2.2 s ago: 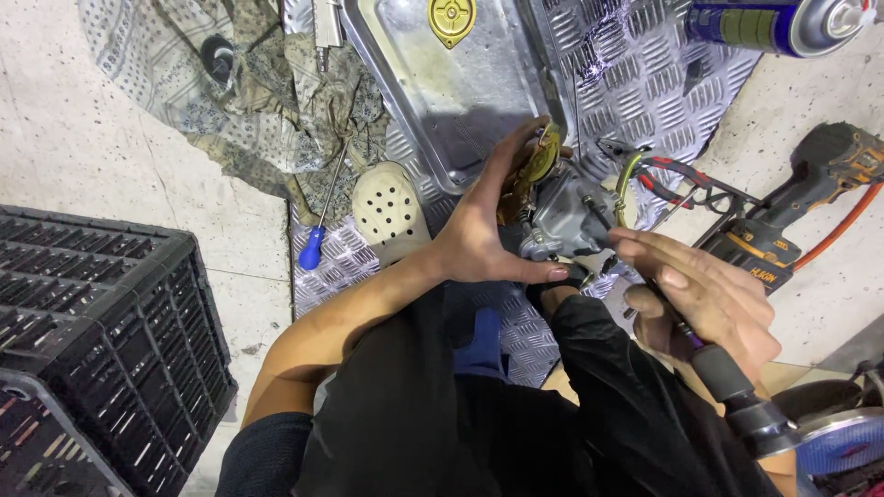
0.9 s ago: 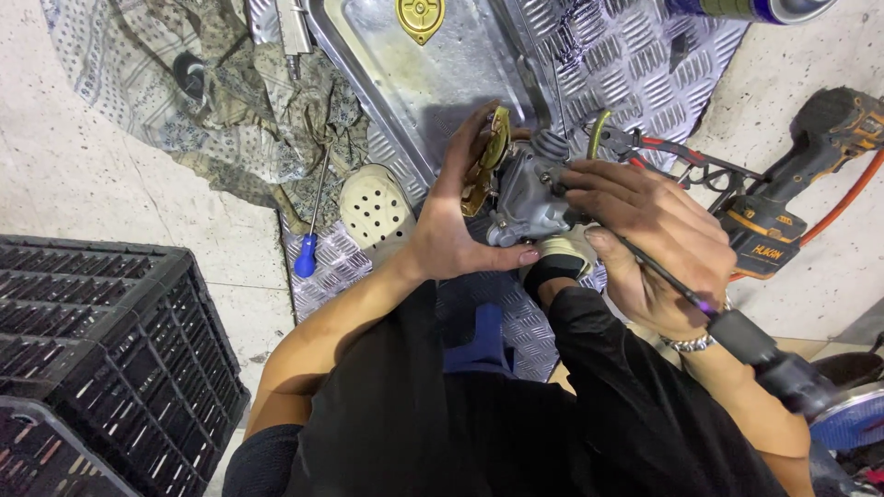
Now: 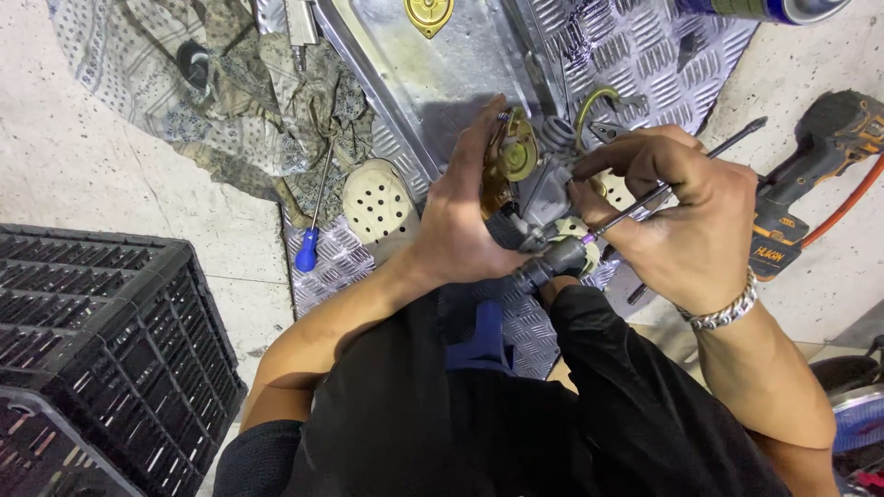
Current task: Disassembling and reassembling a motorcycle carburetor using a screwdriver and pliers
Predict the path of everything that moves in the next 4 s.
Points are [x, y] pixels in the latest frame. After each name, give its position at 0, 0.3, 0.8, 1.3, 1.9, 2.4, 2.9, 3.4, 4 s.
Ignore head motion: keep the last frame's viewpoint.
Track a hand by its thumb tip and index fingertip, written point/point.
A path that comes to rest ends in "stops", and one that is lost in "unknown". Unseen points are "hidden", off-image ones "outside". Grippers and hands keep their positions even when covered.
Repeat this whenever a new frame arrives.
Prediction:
metal carburetor with yellow hose: [530, 179] [533, 178] [528, 173] [531, 177] [530, 181] [534, 187] [537, 193] [547, 218] [540, 212]
black screwdriver with socket handle: [597, 233] [585, 214] [593, 223] [602, 216] [622, 249] [601, 235] [600, 225] [801, 169] [707, 59]
left hand: [573, 240]/[497, 105] [568, 233]/[502, 121] [564, 214]/[487, 117] [526, 204]/[500, 134] [556, 242]/[490, 117] [558, 242]/[506, 121] [563, 269]/[519, 122] [524, 275]/[546, 137] [521, 269]/[540, 133]
right hand: [582, 194]/[630, 207] [591, 201]/[628, 202] [581, 216]/[648, 219] [582, 209]/[652, 211] [601, 226]/[680, 234] [586, 208]/[663, 220] [582, 198]/[660, 219] [763, 174]/[689, 156] [727, 86]/[744, 73]

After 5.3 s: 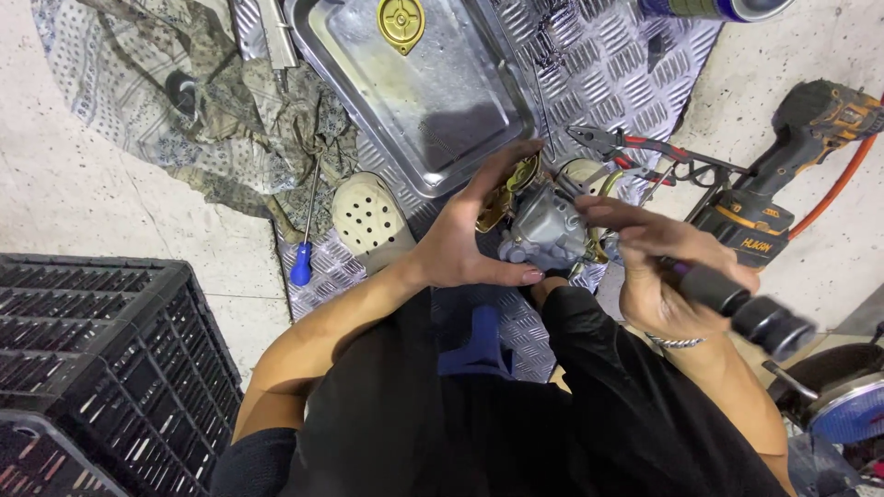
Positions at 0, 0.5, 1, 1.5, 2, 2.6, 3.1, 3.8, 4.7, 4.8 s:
metal carburetor with yellow hose: [539, 221] [537, 222] [534, 226] [534, 233] [534, 240] [534, 243] [536, 242] [535, 239] [537, 208] [535, 207]
black screwdriver with socket handle: [677, 271] [657, 296] [649, 324] [667, 306] [663, 302] [662, 327] [664, 317] [698, 309] [771, 285] [755, 279]
left hand: [536, 280]/[534, 144] [535, 281]/[536, 147] [528, 291]/[542, 151] [525, 297]/[540, 157] [525, 298]/[545, 169] [527, 305]/[545, 170] [531, 307]/[544, 172] [529, 302]/[540, 167] [548, 268]/[517, 132] [547, 269]/[516, 132]
right hand: [620, 235]/[631, 243] [607, 247]/[617, 257] [606, 323]/[594, 295] [598, 288]/[614, 275] [610, 293]/[614, 273] [599, 313]/[603, 294] [597, 308]/[604, 270] [612, 277]/[652, 272] [707, 277]/[723, 256] [682, 266]/[702, 251]

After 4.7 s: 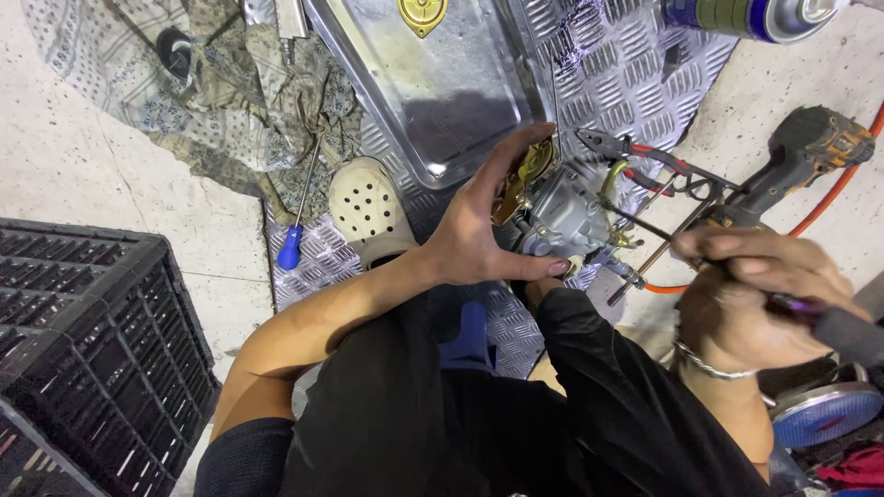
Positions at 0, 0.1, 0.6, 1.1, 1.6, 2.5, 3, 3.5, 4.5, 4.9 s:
metal carburetor with yellow hose: [557, 210] [555, 209] [557, 213] [553, 209] [549, 219] [549, 208] [536, 198] stops
black screwdriver with socket handle: [794, 306] [776, 299] [728, 280] [706, 274] [644, 282] [628, 273] [760, 316] [729, 306] [672, 334] [671, 320]
left hand: [561, 271]/[544, 128] [561, 272]/[543, 129] [559, 278]/[544, 132] [556, 274]/[541, 131] [543, 282]/[551, 141] [545, 247]/[546, 137] [526, 239]/[523, 122] [532, 243]/[523, 121] [542, 249]/[530, 126] [542, 249]/[531, 130]
right hand: [730, 294]/[744, 273] [704, 281]/[722, 266] [655, 261]/[682, 245] [649, 237]/[669, 223] [585, 301]/[616, 226] [629, 273]/[607, 226] [719, 286]/[729, 278] [667, 273]/[674, 275] [638, 312]/[632, 295] [632, 294]/[639, 282]

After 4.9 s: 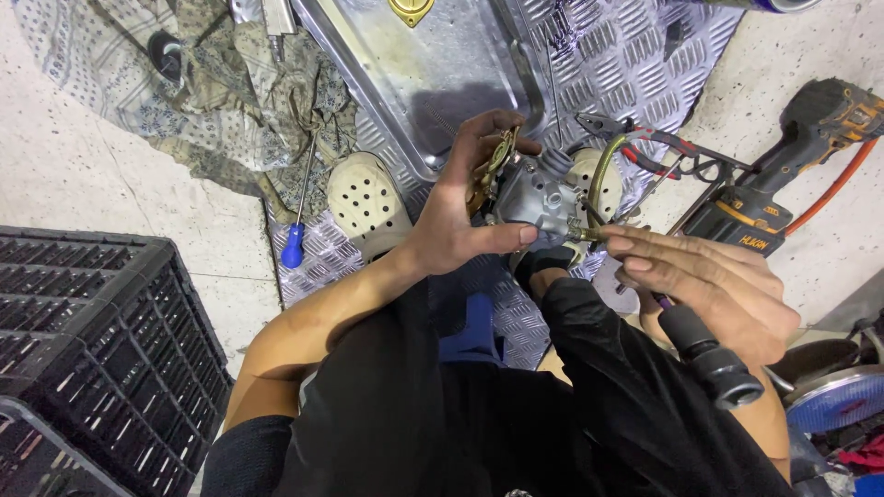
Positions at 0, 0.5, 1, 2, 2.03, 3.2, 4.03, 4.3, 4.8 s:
metal carburetor with yellow hose: [530, 191] [527, 183] [522, 174] [522, 172] [521, 172] [522, 179] [517, 182] [520, 188] [521, 198]
black screwdriver with socket handle: [666, 304] [709, 328] [642, 308] [594, 336] [597, 332] [613, 319] [738, 359] [702, 305] [668, 297]
left hand: [533, 238]/[517, 117] [531, 219]/[504, 108] [528, 210]/[492, 101] [534, 212]/[499, 104] [534, 213]/[500, 105] [545, 219]/[501, 110] [542, 228]/[493, 110] [543, 241]/[508, 123] [540, 248]/[511, 125]
right hand: [626, 279]/[631, 266] [644, 299]/[660, 301] [587, 280]/[609, 282] [557, 316]/[556, 298] [555, 311]/[551, 293] [573, 294]/[576, 292] [693, 314]/[674, 298] [649, 259]/[664, 266] [620, 251]/[627, 260]

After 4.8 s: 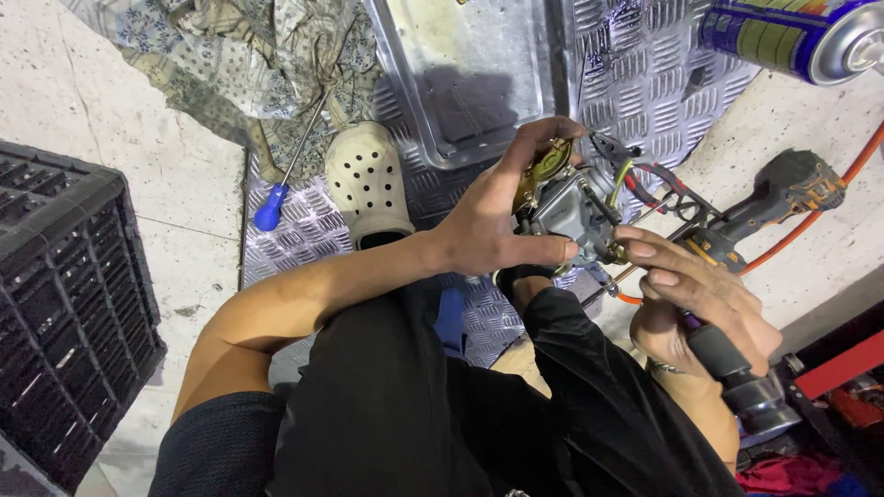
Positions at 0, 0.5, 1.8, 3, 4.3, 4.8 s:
metal carburetor with yellow hose: [566, 203] [566, 206] [536, 166] [535, 160] [515, 143] [509, 116]
black screwdriver with socket handle: [693, 324] [671, 333] [662, 280] [633, 262] [632, 249] [667, 145]
left hand: [572, 256]/[575, 127] [574, 262]/[578, 132] [560, 208]/[543, 90] [555, 180]/[549, 98] [542, 163]/[515, 77] [505, 158]/[495, 81]
right hand: [652, 273]/[658, 283] [614, 297]/[633, 281] [643, 327]/[680, 263] [649, 260]/[619, 253] [666, 253]/[648, 243] [698, 147]/[722, 135]

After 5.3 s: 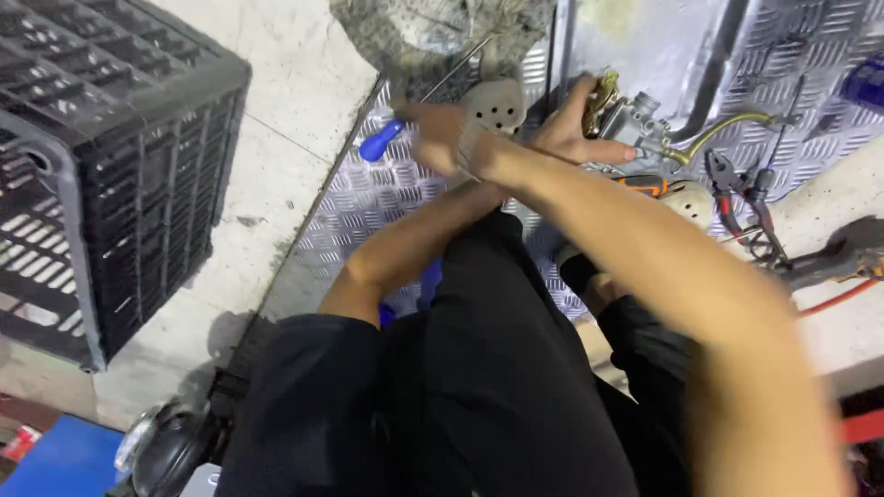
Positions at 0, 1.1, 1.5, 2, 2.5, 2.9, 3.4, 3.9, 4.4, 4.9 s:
metal carburetor with yellow hose: [628, 124] [601, 132] [595, 130] [596, 136] [597, 135] [596, 133] [595, 135] stops
blue-handled screwdriver: [406, 117] [636, 275] [638, 279] [662, 287] [654, 294] [656, 289] [655, 289] [648, 289] [649, 293] [650, 297]
left hand: [627, 164]/[608, 84] [611, 177]/[571, 83] [604, 175]/[562, 83] [603, 177]/[571, 86] [603, 179]/[571, 86] [603, 175]/[570, 85] [599, 177]/[568, 86] [596, 180]/[566, 86] [595, 178]/[567, 85] [596, 183]/[573, 87]
right hand: [419, 145]/[415, 123] [637, 321]/[651, 288] [634, 322]/[648, 295] [661, 337]/[679, 295] [662, 341]/[666, 333] [662, 331]/[670, 331] [664, 322]/[680, 316] [657, 324]/[673, 307] [657, 339]/[661, 326] [681, 327]/[649, 337]

